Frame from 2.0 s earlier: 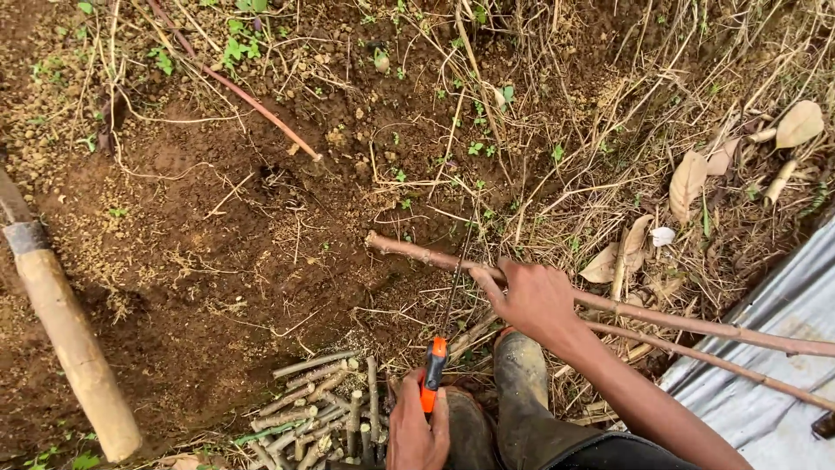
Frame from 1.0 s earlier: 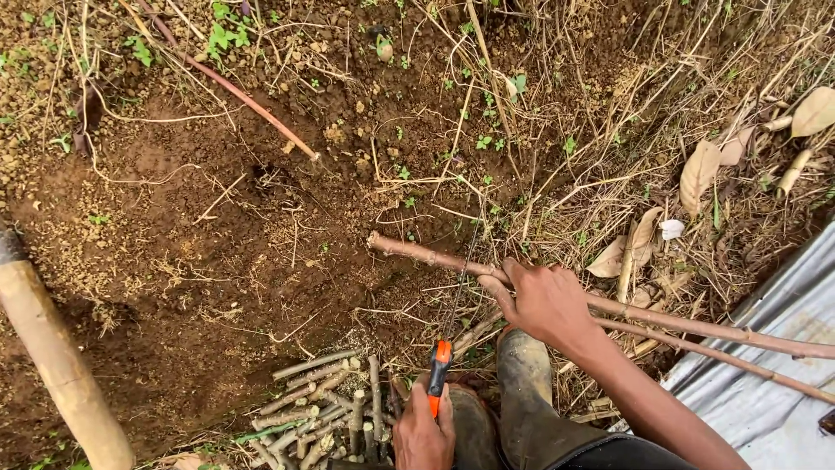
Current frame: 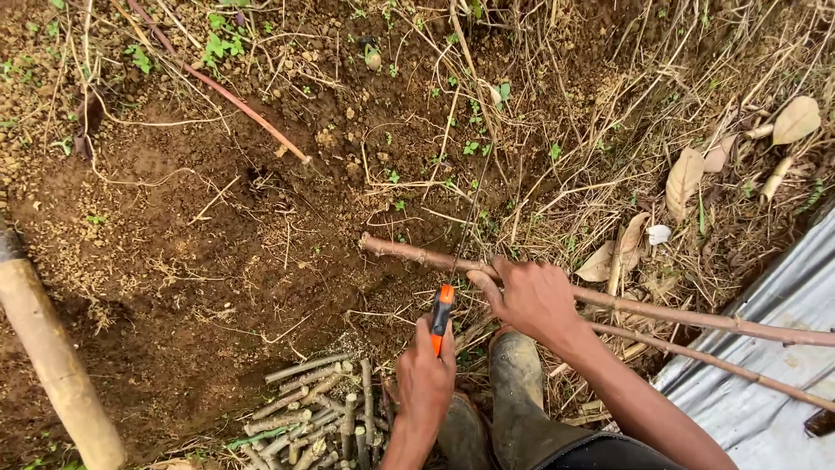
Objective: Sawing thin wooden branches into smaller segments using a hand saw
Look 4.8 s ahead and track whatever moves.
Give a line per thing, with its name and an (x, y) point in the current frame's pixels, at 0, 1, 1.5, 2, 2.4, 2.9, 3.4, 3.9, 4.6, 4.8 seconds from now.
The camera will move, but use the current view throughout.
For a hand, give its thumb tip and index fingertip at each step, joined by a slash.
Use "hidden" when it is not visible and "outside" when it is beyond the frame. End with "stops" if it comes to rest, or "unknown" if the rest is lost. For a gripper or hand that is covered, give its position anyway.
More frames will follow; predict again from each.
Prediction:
hand saw with orange and black handle: (450, 281) (452, 277) (444, 302) (439, 351) (453, 274) (446, 318) (450, 282) (449, 281) (456, 278) (444, 325)
left hand: (448, 338)/(432, 321) (449, 341)/(437, 328) (442, 351)/(434, 345) (444, 401)/(429, 399) (451, 324)/(443, 321) (446, 365)/(444, 371) (450, 329)/(444, 330) (446, 337)/(440, 325) (453, 336)/(441, 324) (442, 381)/(432, 371)
right hand: (474, 279)/(502, 285) (473, 281)/(505, 296) (475, 275)/(506, 289) (476, 276)/(505, 290) (476, 278)/(502, 286) (492, 284)/(525, 294) stops

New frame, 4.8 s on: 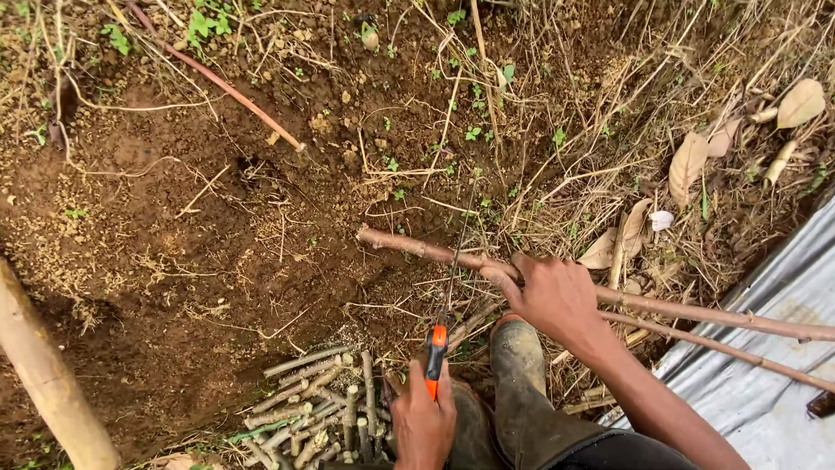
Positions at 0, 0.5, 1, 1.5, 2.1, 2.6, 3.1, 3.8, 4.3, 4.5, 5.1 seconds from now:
hand saw with orange and black handle: (442, 320) (452, 270) (450, 280) (435, 345) (437, 329) (449, 272) (452, 265) (450, 282) (452, 274) (437, 342) (442, 312)
left hand: (441, 377)/(430, 367) (450, 326)/(438, 315) (450, 327)/(442, 320) (437, 394)/(422, 383) (442, 373)/(428, 372) (449, 323)/(440, 318) (455, 310)/(450, 307) (452, 328)/(446, 323) (455, 318)/(451, 319) (437, 381)/(433, 376) (442, 351)/(437, 348)
right hand: (494, 274)/(525, 288) (492, 274)/(529, 294) (486, 276)/(516, 281) (487, 276)/(519, 284) (486, 274)/(518, 281) (486, 276)/(518, 285) (486, 274)/(517, 283) (487, 274)/(512, 271) (486, 275)/(513, 273) (485, 274)/(516, 284) (487, 274)/(519, 283)

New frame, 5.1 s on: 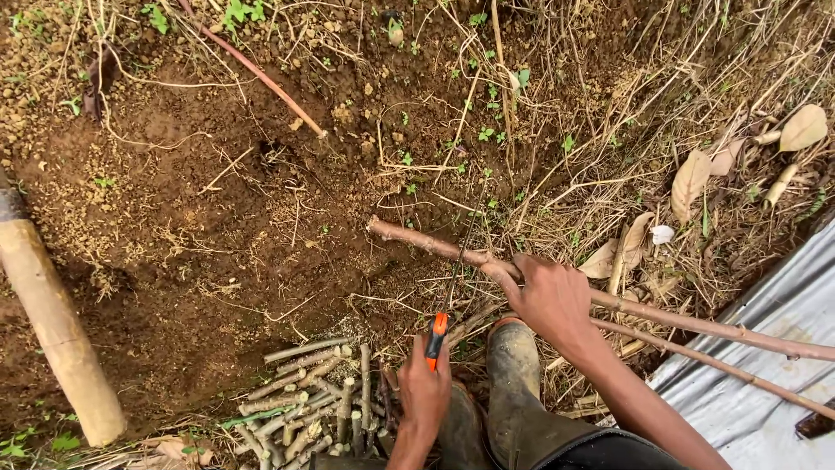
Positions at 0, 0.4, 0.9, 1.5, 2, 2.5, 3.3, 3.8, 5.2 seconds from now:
hand saw with orange and black handle: (444, 309) (436, 337) (441, 323) (441, 325) (435, 343) (404, 249) (358, 251) (482, 260) (438, 297)
long forked reddish-brown branch: (603, 299) (602, 298) (601, 296) (601, 297) (602, 300) (631, 341) (647, 349) (637, 366) (631, 349)
left hand: (442, 347)/(437, 345) (436, 376)/(431, 370) (442, 363)/(438, 361) (442, 362)/(436, 360) (436, 381)/(430, 376) (428, 299)/(415, 293) (433, 273)/(425, 288) (439, 305)/(438, 292) (410, 358)/(403, 328)
right hand: (492, 271)/(522, 283) (492, 271)/(514, 267) (493, 270)/(518, 280) (490, 273)/(514, 278) (491, 273)/(516, 282) (513, 312)/(540, 326) (524, 323)/(551, 321) (511, 336)/(545, 357) (517, 306)/(542, 328)

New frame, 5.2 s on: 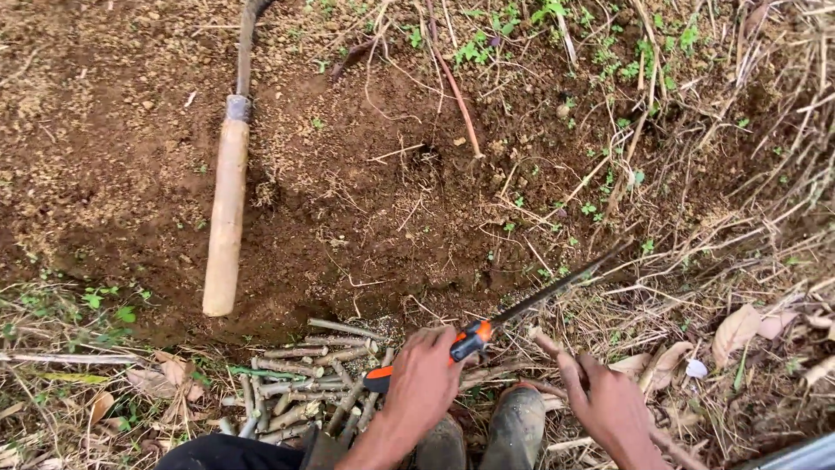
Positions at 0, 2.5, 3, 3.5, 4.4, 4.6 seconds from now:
hand saw with orange and black handle: (496, 322) hidden hidden (376, 328) (404, 350) (410, 355)
long forked reddish-brown branch: (663, 440) outside outside outside (615, 413) (605, 412)
right hand: (564, 361)/(577, 391) (576, 354)/(596, 397) (625, 268)/(663, 329) (607, 319)/(636, 376) (543, 351)/(561, 357) (533, 355)/(550, 358)

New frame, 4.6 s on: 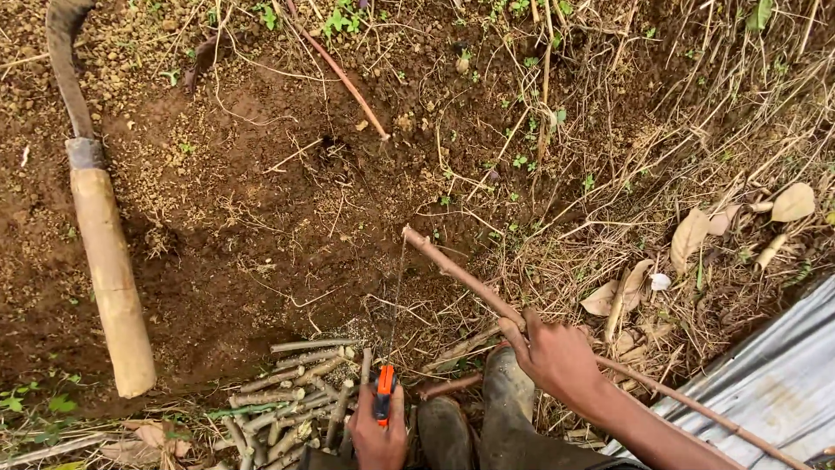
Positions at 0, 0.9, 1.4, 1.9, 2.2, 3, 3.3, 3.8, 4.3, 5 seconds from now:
hand saw with orange and black handle: (389, 359) (431, 364) (447, 369) (445, 369) (440, 372) (433, 381) (471, 319) (473, 315) (445, 355) (446, 354)
long forked reddish-brown branch: (587, 366) (593, 382) (593, 383) (598, 385) (594, 384) (593, 373) stops
left hand: (399, 392)/(394, 396) (414, 409)/(408, 382) (420, 432)/(419, 397) (429, 422)/(410, 413) (423, 428)/(411, 405) (422, 433)/(403, 432) (452, 371)/(440, 367) (456, 366)/(444, 353) (431, 406)/(416, 402) (432, 409)/(417, 414)
right hand: (506, 329)/(525, 324) (489, 314)/(497, 326) (496, 317)/(500, 336) (498, 329)/(507, 321) (507, 336)/(509, 326) (500, 318)/(511, 336) stops

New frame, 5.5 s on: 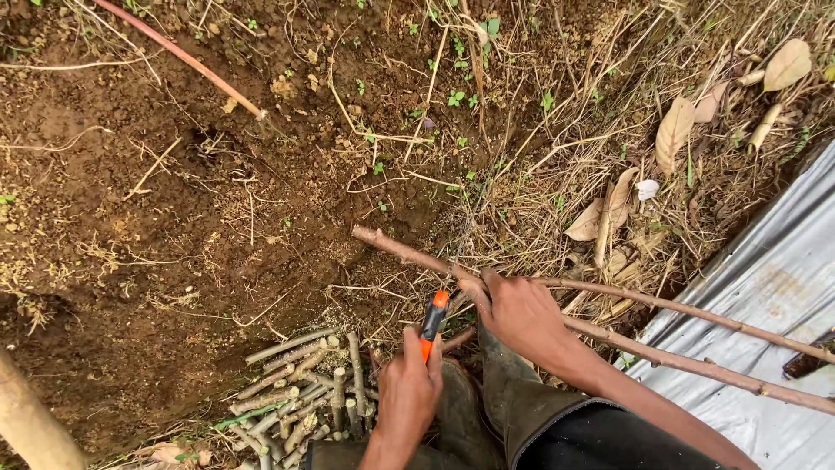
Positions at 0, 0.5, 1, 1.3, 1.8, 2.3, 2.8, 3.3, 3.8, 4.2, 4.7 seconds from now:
hand saw with orange and black handle: (445, 289) (443, 288) (426, 338) (442, 287) (428, 327) (441, 304) (408, 371) (445, 287) (411, 369) (443, 282) (432, 308)
left hand: (435, 350)/(423, 337) (431, 357)/(424, 348) (421, 400)/(406, 388) (434, 349)/(431, 346) (424, 385)/(417, 384) (432, 379)/(421, 372) (406, 425)/(392, 431) (434, 352)/(423, 354) (409, 423)/(392, 443) (431, 341)/(428, 350) (431, 377)/(422, 391)
right hand: (467, 283)/(486, 298) (473, 297)/(499, 308) (474, 290)/(494, 298) (474, 290)/(499, 303) (474, 290)/(495, 300) (476, 296)/(493, 302) (477, 287)/(493, 294) (472, 290)/(493, 293) (474, 288)/(493, 282) (471, 291)/(494, 301) (471, 291)/(492, 292)

